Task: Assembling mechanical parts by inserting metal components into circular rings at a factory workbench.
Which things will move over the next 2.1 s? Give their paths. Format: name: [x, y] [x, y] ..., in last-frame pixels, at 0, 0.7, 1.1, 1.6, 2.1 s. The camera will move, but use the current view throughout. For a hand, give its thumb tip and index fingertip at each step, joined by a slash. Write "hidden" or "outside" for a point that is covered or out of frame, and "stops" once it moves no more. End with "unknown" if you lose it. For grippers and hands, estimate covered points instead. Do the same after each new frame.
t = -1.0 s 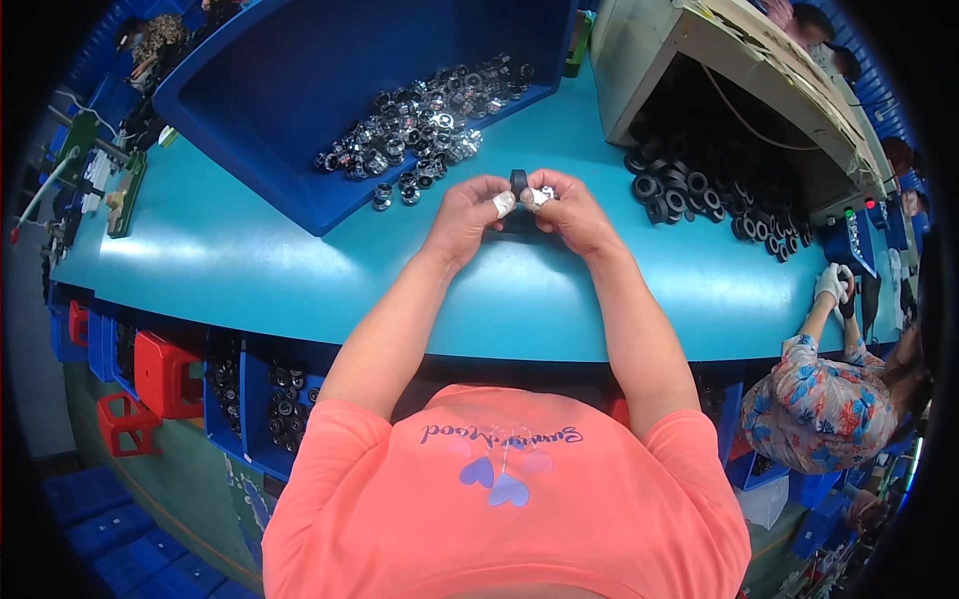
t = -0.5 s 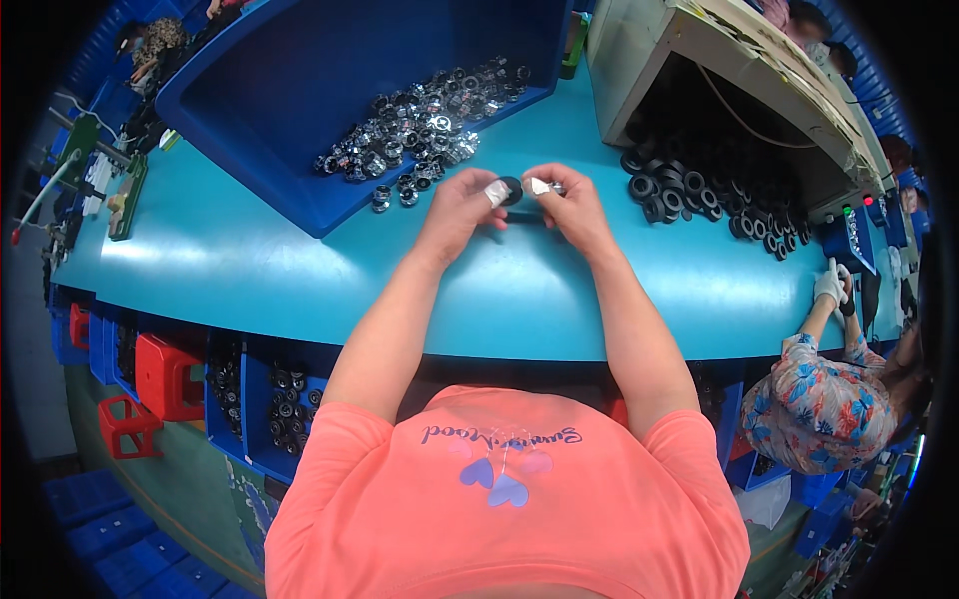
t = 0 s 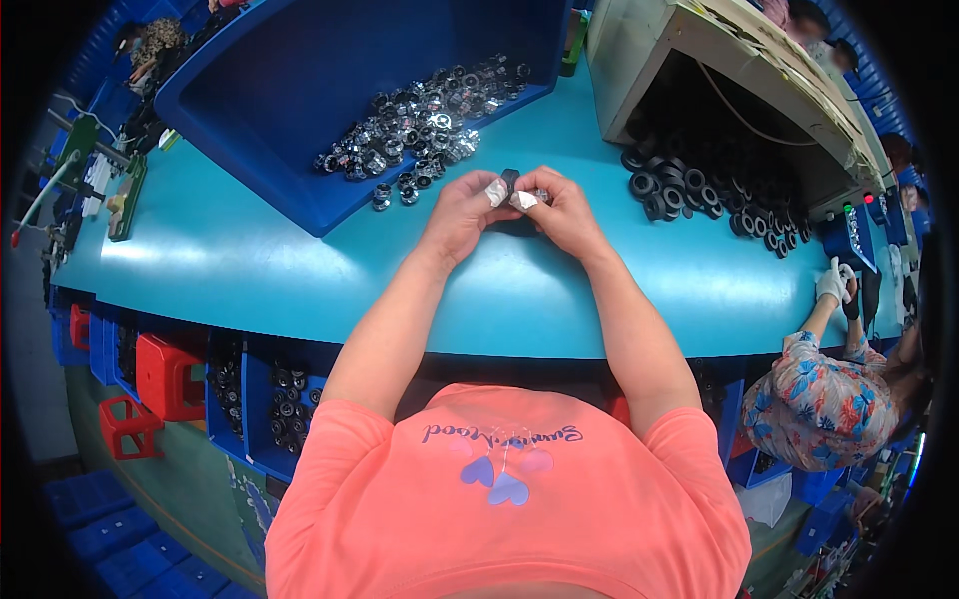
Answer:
chrome wheel hub: [542, 195] [543, 194] [543, 195] [551, 171] [544, 170]
left hand: [504, 185]/[508, 183] [503, 191]/[506, 188] [499, 185]/[510, 186] [475, 170]/[495, 171] [472, 168]/[492, 168]
right hand: [513, 201]/[513, 192] [514, 198]/[511, 193] [513, 203]/[520, 197] [548, 167]/[535, 157] [544, 168]/[535, 149]

